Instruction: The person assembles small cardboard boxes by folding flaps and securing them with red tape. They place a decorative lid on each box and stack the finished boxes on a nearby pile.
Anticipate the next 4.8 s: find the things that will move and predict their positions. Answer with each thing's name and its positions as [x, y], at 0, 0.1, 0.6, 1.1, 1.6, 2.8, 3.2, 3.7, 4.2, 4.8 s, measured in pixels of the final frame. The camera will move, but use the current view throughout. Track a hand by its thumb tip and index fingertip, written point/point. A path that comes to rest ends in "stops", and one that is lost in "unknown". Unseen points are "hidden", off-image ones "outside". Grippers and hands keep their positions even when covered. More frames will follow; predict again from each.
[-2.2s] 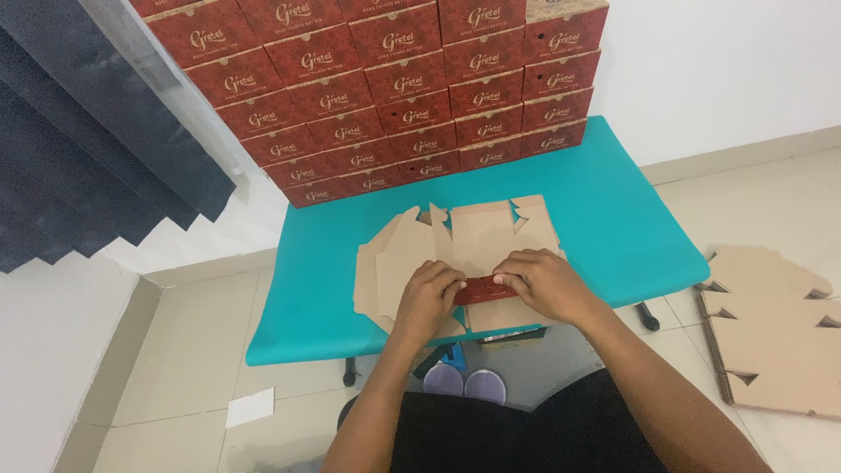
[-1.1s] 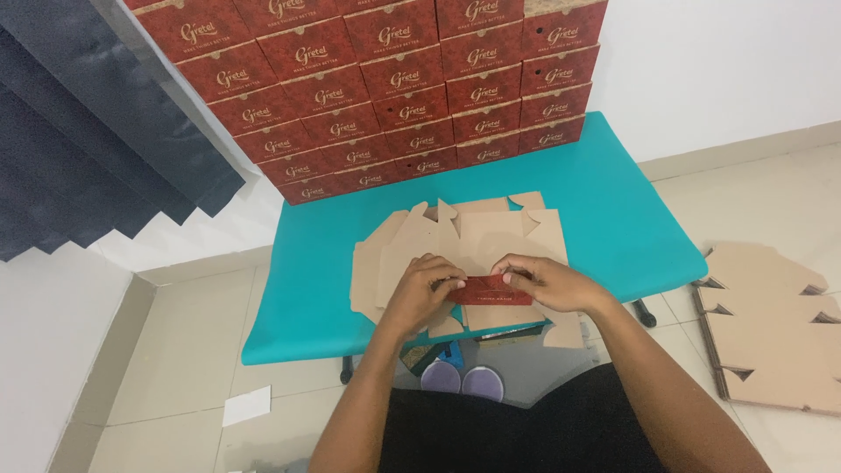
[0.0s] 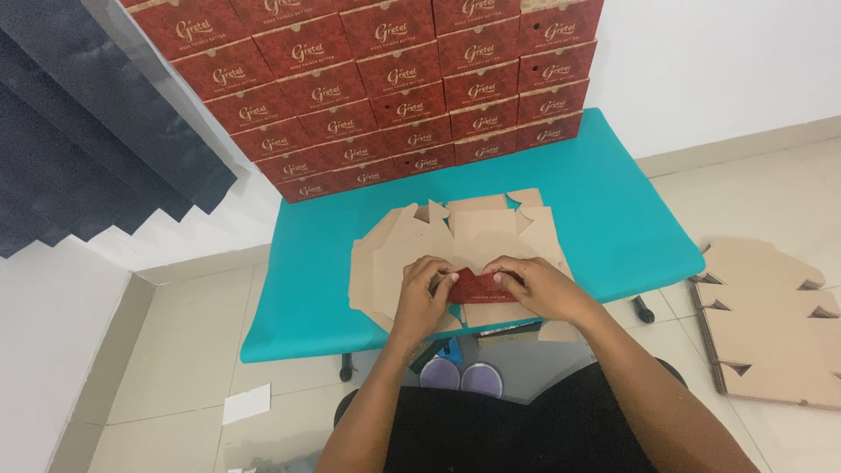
red and tan cardboard box: [484, 260] [483, 260] [485, 262] [484, 267] [482, 265] [478, 255] [479, 253] [522, 243] [489, 258] [482, 249]
left hand: [456, 273]/[456, 274] [454, 274]/[452, 275] [458, 276]/[457, 276] [455, 270]/[454, 271] [463, 282]/[462, 283] [479, 287]/[484, 285] [487, 289]/[492, 283] [439, 246]/[452, 209] [418, 303]/[455, 286] [451, 277]/[451, 273]
right hand: [498, 276]/[484, 276] [499, 276]/[486, 277] [497, 280]/[485, 282] [493, 278]/[484, 280] [480, 278]/[479, 285] [509, 283]/[505, 279] [511, 289]/[497, 279] [467, 282]/[460, 275] [508, 335]/[480, 303] [489, 273]/[483, 281]

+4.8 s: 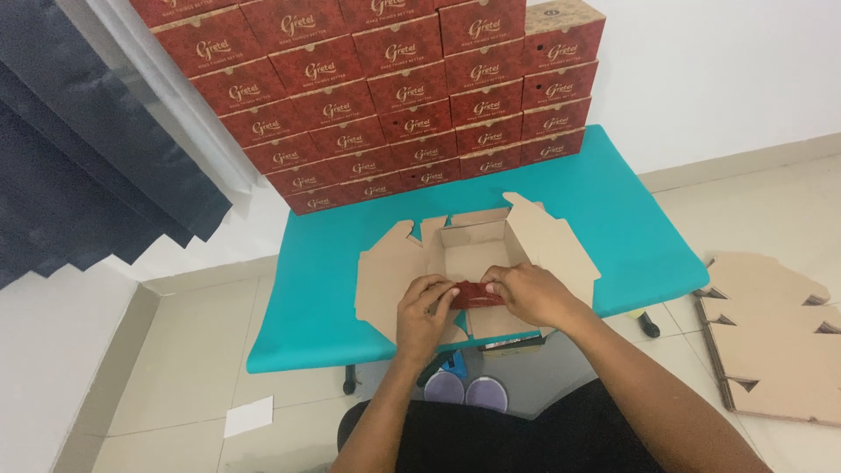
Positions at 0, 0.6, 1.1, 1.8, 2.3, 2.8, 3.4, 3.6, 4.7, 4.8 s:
red and tan cardboard box: [486, 260] [486, 257] [489, 258] [487, 255] [488, 274] [491, 275] [491, 283] [489, 282] [489, 275] [490, 274]
left hand: [455, 287]/[455, 283] [457, 292]/[469, 278] [474, 289]/[478, 280] [479, 291]/[477, 289] [414, 229]/[398, 228] [434, 275]/[440, 269] [459, 300]/[434, 280] [451, 277]/[443, 248] [459, 314]/[451, 293] [460, 315]/[451, 290]
right hand: [493, 284]/[487, 291] [557, 318]/[515, 302] [504, 283]/[492, 277] [511, 284]/[502, 282] [559, 226]/[568, 209] [536, 259]/[533, 254] [526, 288]/[538, 265] [526, 270]/[512, 245] [521, 303]/[510, 280] [521, 301]/[510, 282]

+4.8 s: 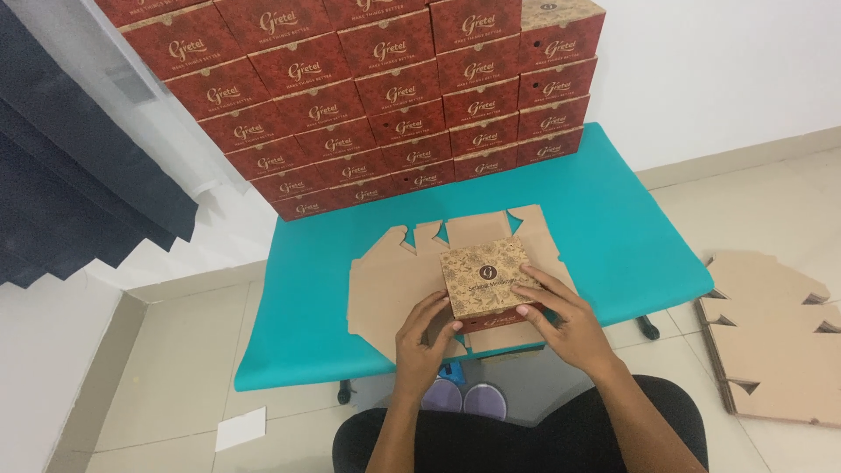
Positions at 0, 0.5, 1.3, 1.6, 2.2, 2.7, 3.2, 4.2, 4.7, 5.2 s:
red and tan cardboard box: [489, 281] [489, 279] [489, 276] [488, 276] [493, 275] [605, 102] outside [565, 2] stops
red and tan cardboard box: [415, 279] [415, 279] [415, 279] [415, 279] [415, 279] [415, 279] [415, 279] [487, 252] [482, 277] [496, 269]
left hand: [458, 325]/[449, 298] [461, 324]/[452, 298] [466, 322]/[462, 294] [465, 321]/[442, 282] [470, 317]/[444, 275] [560, 154]/[545, 103] [497, 292]/[504, 278] [462, 343]/[468, 309] [424, 294]/[426, 294] [450, 300]/[451, 298]
right hand: [523, 309]/[511, 288] [523, 302]/[510, 283] [481, 320]/[466, 306] [486, 319]/[477, 299] [523, 315]/[523, 265] [653, 135]/[663, 105] outside [523, 241]/[504, 200] [517, 341]/[502, 311] [505, 282]/[495, 289]

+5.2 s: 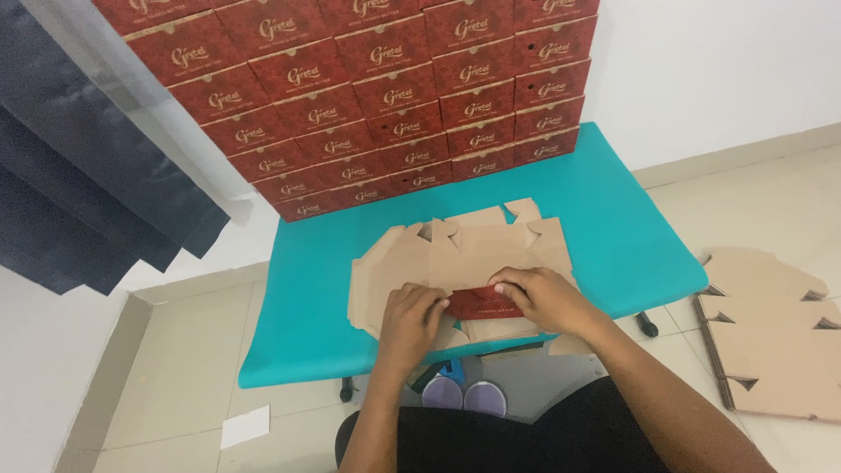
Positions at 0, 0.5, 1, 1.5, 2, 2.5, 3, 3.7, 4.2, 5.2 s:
red and tan cardboard box: [484, 271] [484, 268] [492, 278] [492, 268] [478, 265] [477, 255] [472, 258] [505, 265] [474, 263] [473, 258]
left hand: [447, 300]/[448, 299] [466, 294]/[466, 295] [459, 295]/[459, 299] [474, 288]/[473, 287] [458, 284]/[460, 286] [465, 290]/[468, 291] [467, 296]/[472, 291] [496, 345]/[504, 311] [436, 325]/[443, 321] [450, 290]/[447, 287]
right hand: [500, 283]/[491, 289] [490, 283]/[485, 291] [503, 292]/[487, 293] [483, 278]/[472, 278] [568, 341]/[542, 290] [518, 272]/[516, 271] [503, 284]/[496, 278] [539, 294]/[511, 282] [508, 296]/[495, 297] [483, 281]/[472, 277]

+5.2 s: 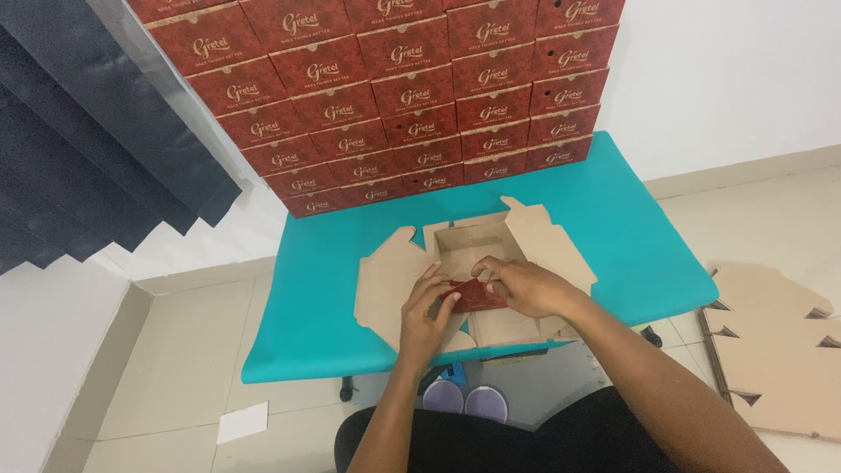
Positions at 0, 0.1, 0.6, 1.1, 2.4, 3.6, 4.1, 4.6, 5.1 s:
red and tan cardboard box: [484, 260] [483, 259] [484, 259] [490, 259] [475, 239] [488, 244] stops
left hand: [459, 291]/[456, 289] [461, 292]/[460, 286] [460, 288]/[464, 273] [471, 290]/[477, 292] [436, 254]/[446, 265] [416, 240]/[390, 217] [442, 253]/[441, 243] [453, 258]/[450, 249] [455, 260]/[455, 257]
right hand: [493, 284]/[481, 280] [489, 284]/[481, 281] [549, 305]/[509, 297] [515, 276]/[510, 275] [521, 253]/[514, 240] [530, 206]/[528, 197] [522, 223]/[532, 204] [530, 233]/[530, 210] [521, 234]/[518, 232]

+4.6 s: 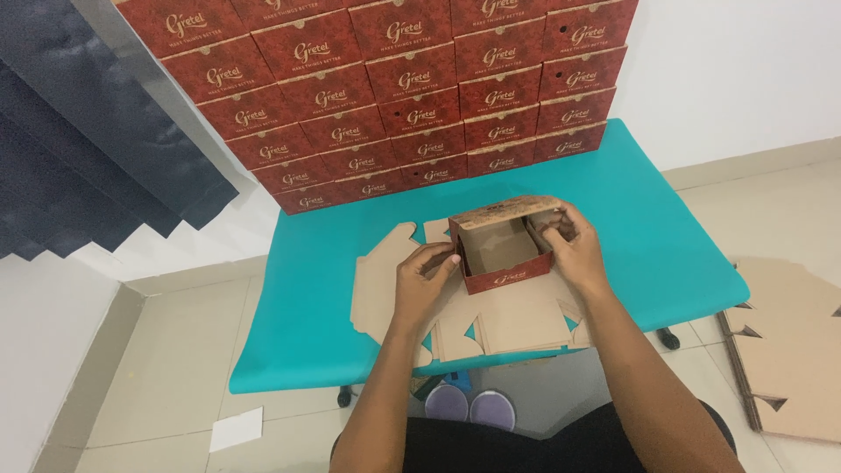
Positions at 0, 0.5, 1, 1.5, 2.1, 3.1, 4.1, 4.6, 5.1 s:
red and tan cardboard box: [503, 244] [501, 243] [499, 242] [486, 240] [480, 232] [483, 229] outside outside hidden
left hand: [458, 256]/[455, 247] [461, 258]/[461, 255] [461, 259]/[442, 223] [445, 248]/[441, 225] [455, 254]/[451, 239] [461, 248]/[440, 225] outside [520, 74]/[498, 51] [458, 259]/[437, 241]
right hand: [542, 228]/[542, 204] [533, 230]/[529, 228] [552, 224]/[532, 192] [522, 231]/[512, 209] [514, 241]/[504, 224] [510, 231]/[524, 198] outside outside [471, 264]/[473, 239]

